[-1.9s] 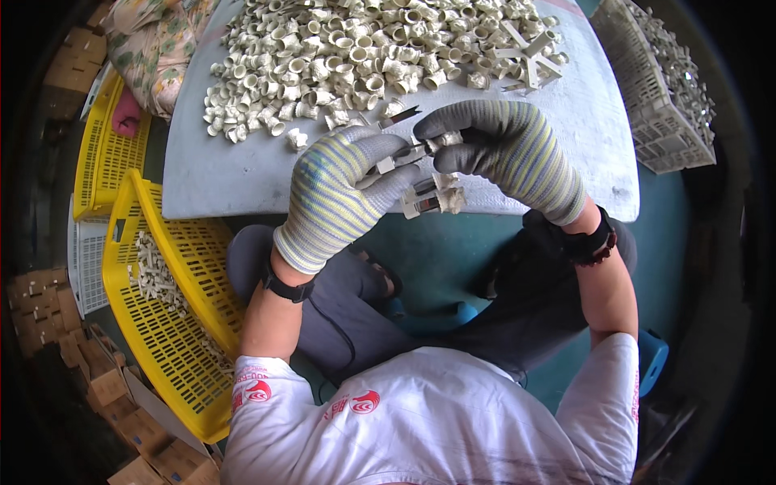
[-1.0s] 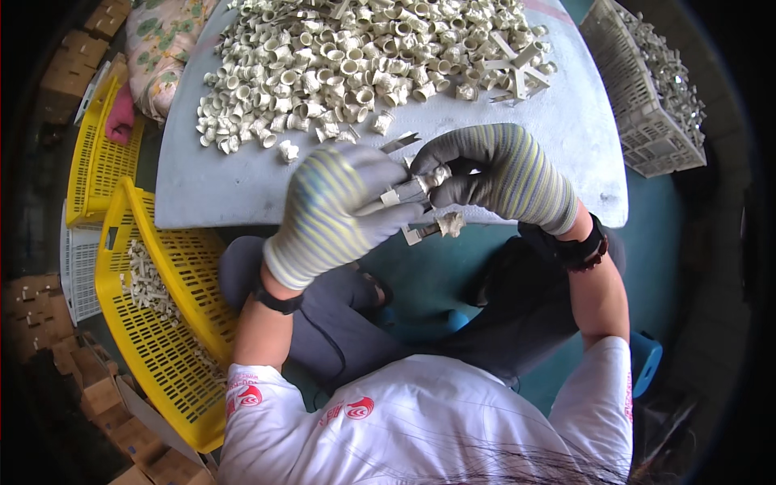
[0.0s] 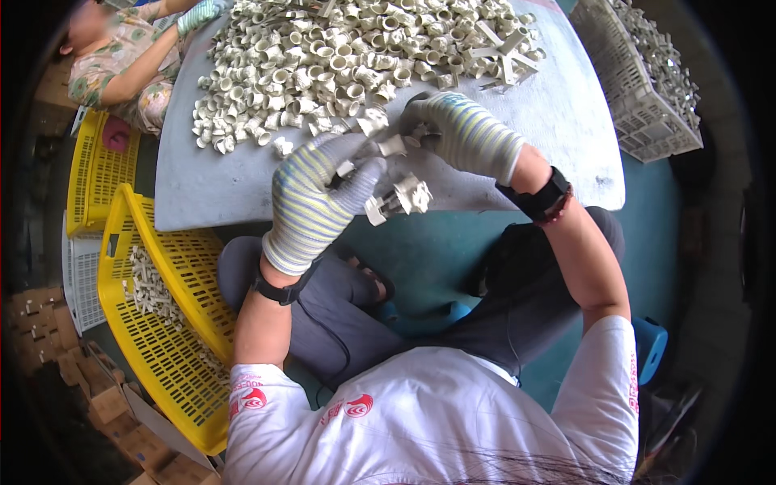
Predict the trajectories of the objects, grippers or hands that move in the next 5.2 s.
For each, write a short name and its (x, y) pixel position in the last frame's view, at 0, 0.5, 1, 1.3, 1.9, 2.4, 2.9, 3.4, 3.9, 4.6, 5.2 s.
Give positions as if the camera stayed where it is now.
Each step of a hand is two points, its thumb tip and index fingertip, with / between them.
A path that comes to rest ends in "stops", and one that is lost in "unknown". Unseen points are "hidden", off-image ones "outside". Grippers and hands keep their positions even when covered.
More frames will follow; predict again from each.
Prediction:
white star-shaped plastic holder with metal prongs: (370, 182) (357, 181) (366, 185) (369, 182) (215, 162) (190, 356) hidden hidden hidden hidden hidden
white star-shaped plastic holder with metal prongs: (504, 51) (504, 51) (504, 51) (504, 51) (496, 38) (489, 29) (393, 48) (337, 133) (378, 163) (375, 172) (382, 172)
small white plastic socket: (421, 131) (418, 150) (409, 142) (397, 153) hidden hidden hidden hidden hidden hidden hidden
left hand: (375, 161)/(364, 143) (359, 158)/(352, 138) (383, 170)/(375, 153) (380, 173)/(369, 153) (202, 161)/(195, 149) (170, 356)/(164, 362) (328, 192)/(308, 143) (322, 109)/(311, 94) (406, 150)/(389, 126) (394, 155)/(387, 139) (404, 158)/(393, 145)
right hand: (421, 130)/(404, 122) (422, 148)/(411, 137) (419, 158)/(400, 132) (410, 162)/(391, 139) (499, 40)/(504, 5) (535, 19)/(523, 9) (466, 67)/(440, 47) (446, 102)/(438, 93) (449, 81)/(456, 71) (425, 149)/(406, 124) (422, 148)/(412, 125)

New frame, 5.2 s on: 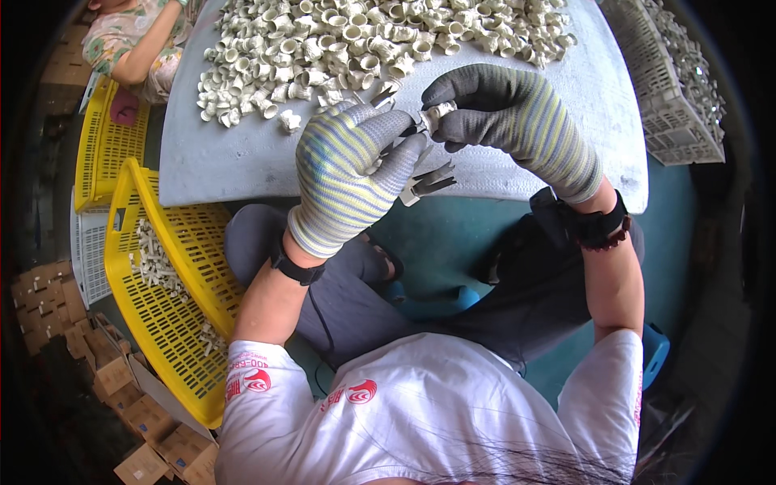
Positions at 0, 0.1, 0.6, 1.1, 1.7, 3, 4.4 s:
white star-shaped plastic holder with metal prongs: (395, 152) (397, 154) (398, 159) (394, 160) (397, 167) (375, 174) (380, 181)
small white plastic socket: (439, 116) (433, 125) (440, 128) (432, 140) (440, 196) (435, 202) (433, 211)
small white plastic socket: hidden hidden hidden hidden hidden (455, 112) (430, 151)
left hand: (420, 139)/(408, 124) (420, 142)/(408, 126) (423, 163)/(394, 145) (368, 120)/(357, 105) (403, 146)/(393, 124) (403, 160)/(397, 132) (414, 174)/(404, 148)
right hand: (441, 129)/(431, 103) (437, 134)/(428, 107) (443, 145)/(429, 117) (437, 158)/(421, 131) (484, 46)/(475, 26) (467, 114)/(449, 99) (442, 162)/(420, 138)

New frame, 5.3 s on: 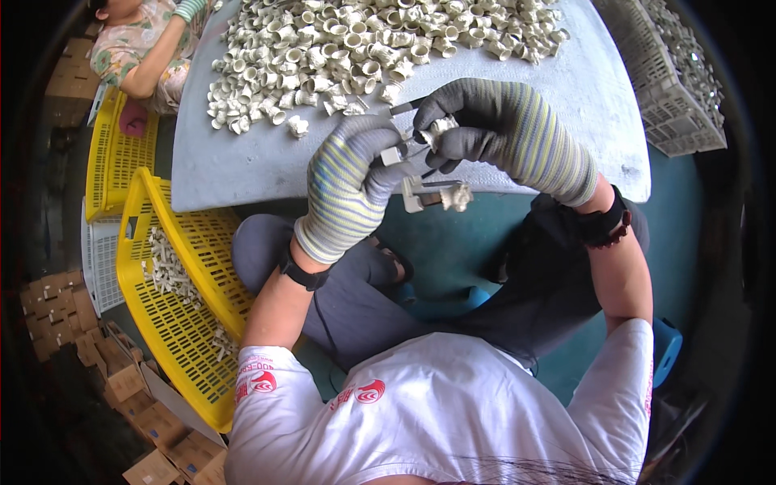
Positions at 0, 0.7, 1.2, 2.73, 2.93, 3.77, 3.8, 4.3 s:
white star-shaped plastic holder with metal prongs: (400, 167) (421, 172) (423, 160) (369, 158) (366, 151) (384, 151) (384, 152) (390, 146)
small white plastic socket: (439, 131) (451, 143) (460, 128) (409, 137) (394, 125) hidden hidden hidden
left hand: (423, 173)/(398, 147) (437, 188)/(412, 151) (446, 193)/(422, 155) (360, 117)/(355, 107) (343, 108)/(342, 98) (404, 144)/(399, 130) (405, 144)/(398, 129) (406, 147)/(390, 121)
right hand: (441, 145)/(421, 123) (441, 172)/(436, 134) (462, 159)/(436, 117) (526, 54)/(525, 54) (508, 60)/(509, 51) (436, 132)/(413, 101) (434, 135)/(413, 103) (435, 131)/(418, 109)

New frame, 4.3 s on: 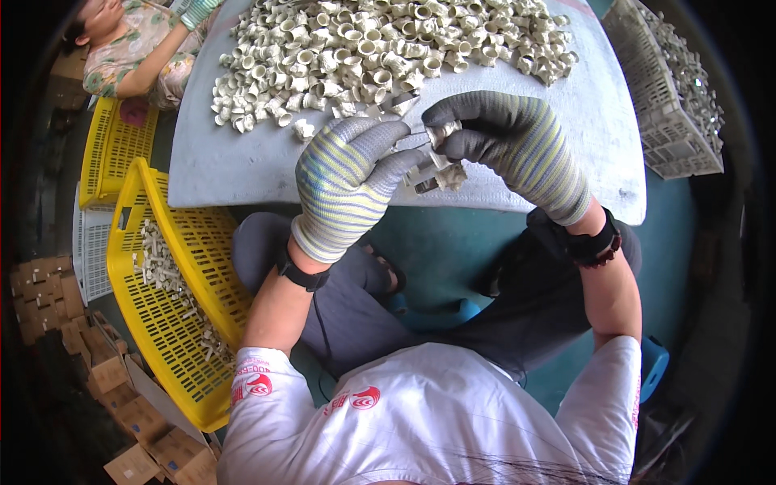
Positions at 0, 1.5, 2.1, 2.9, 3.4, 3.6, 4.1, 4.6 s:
white star-shaped plastic holder with metal prongs: (400, 158) (396, 173) (397, 172) (403, 168) (399, 172) (405, 175) (392, 177) (398, 174)
small white plastic socket: hidden hidden (441, 131) (435, 138) (424, 152) hidden hidden hidden
left hand: (415, 160)/(402, 132) (411, 161)/(402, 133) (416, 161)/(412, 142) (417, 167)/(403, 143) (393, 129)/(387, 113) (411, 135)/(404, 124) (411, 173)/(402, 145) (411, 166)/(406, 144)
right hand: (446, 146)/(432, 124) (495, 101)/(489, 90) (453, 148)/(433, 117) (445, 146)/(431, 125) (440, 149)/(426, 119) (518, 61)/(514, 46) (522, 75)/(516, 63) (465, 128)/(447, 106)

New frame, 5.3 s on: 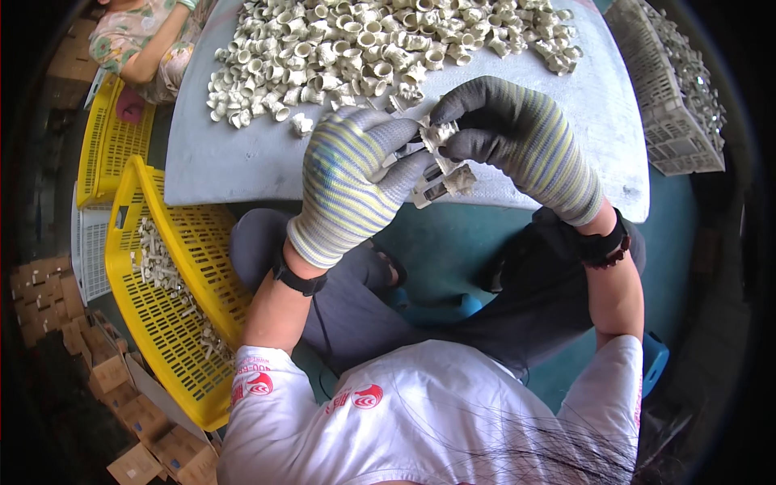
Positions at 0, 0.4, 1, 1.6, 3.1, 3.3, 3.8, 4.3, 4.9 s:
white star-shaped plastic holder with metal prongs: (406, 164) (416, 159) (398, 145) (143, 275) hidden hidden hidden hidden hidden
white star-shaped plastic holder with metal prongs: outside outside outside outside outside outside (567, 5) outside (635, 8)
small white plastic socket: (439, 133) (439, 134) (417, 110) hidden hidden hidden hidden hidden hidden
left hand: (427, 158)/(420, 124) (423, 162)/(412, 141) (403, 145)/(380, 124) (129, 282)/(135, 283) (292, 76)/(253, 68) (361, 75)/(324, 50) (441, 116)/(422, 65) (403, 112)/(369, 69) (489, 64)/(454, 24)
right hand: (454, 144)/(437, 118) (452, 135)/(442, 119) (449, 121)/(419, 84) (438, 99)/(415, 77) (492, 2)/(479, 10) (501, 6)/(481, 13) (549, 6)/(530, 15) outside (600, 8)/(584, 6)

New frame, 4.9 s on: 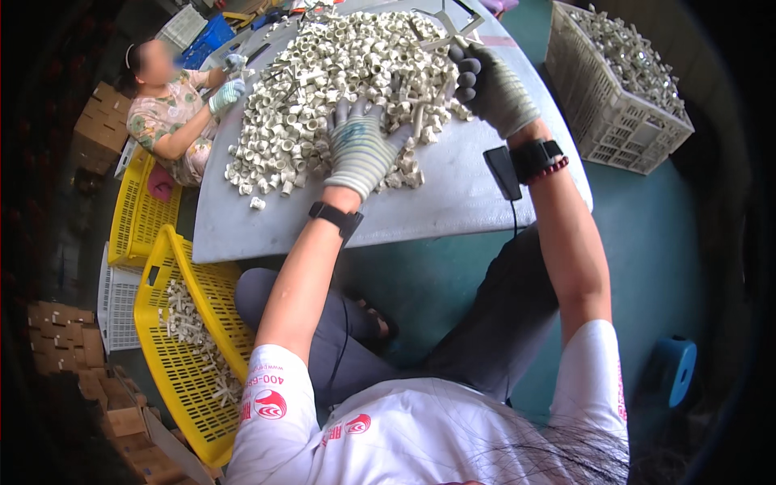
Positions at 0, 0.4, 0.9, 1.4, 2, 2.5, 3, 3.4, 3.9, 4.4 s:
white star-shaped plastic holder with metal prongs: (453, 36) (434, 36) (352, 123) (307, 186) (310, 207) (309, 208) (319, 217) (322, 207) (328, 213) (336, 214)
white star-shaped plastic holder with metal prongs: (427, 107) (440, 116) stops
small white plastic socket: hidden hidden hidden hidden (389, 159) (351, 190) (357, 199) (363, 186) (360, 200) (361, 190)
left hand: (407, 133)/(380, 109) (399, 118)/(385, 93) (336, 134)/(298, 105) (320, 171)/(301, 156) (340, 207)/(330, 189) (355, 216)/(347, 201) (358, 222)/(347, 207) (348, 215)/(338, 194) (353, 214)/(346, 194) (355, 227)/(342, 206)
right hand: (469, 48)/(455, 55) (430, 67)/(415, 73) (344, 172)/(349, 160) (419, 165)/(415, 162) (389, 168)/(387, 153) (360, 202)/(345, 182) (368, 209)/(352, 192) (373, 194)/(354, 179) (372, 202)/(353, 188) (367, 198)/(352, 181)

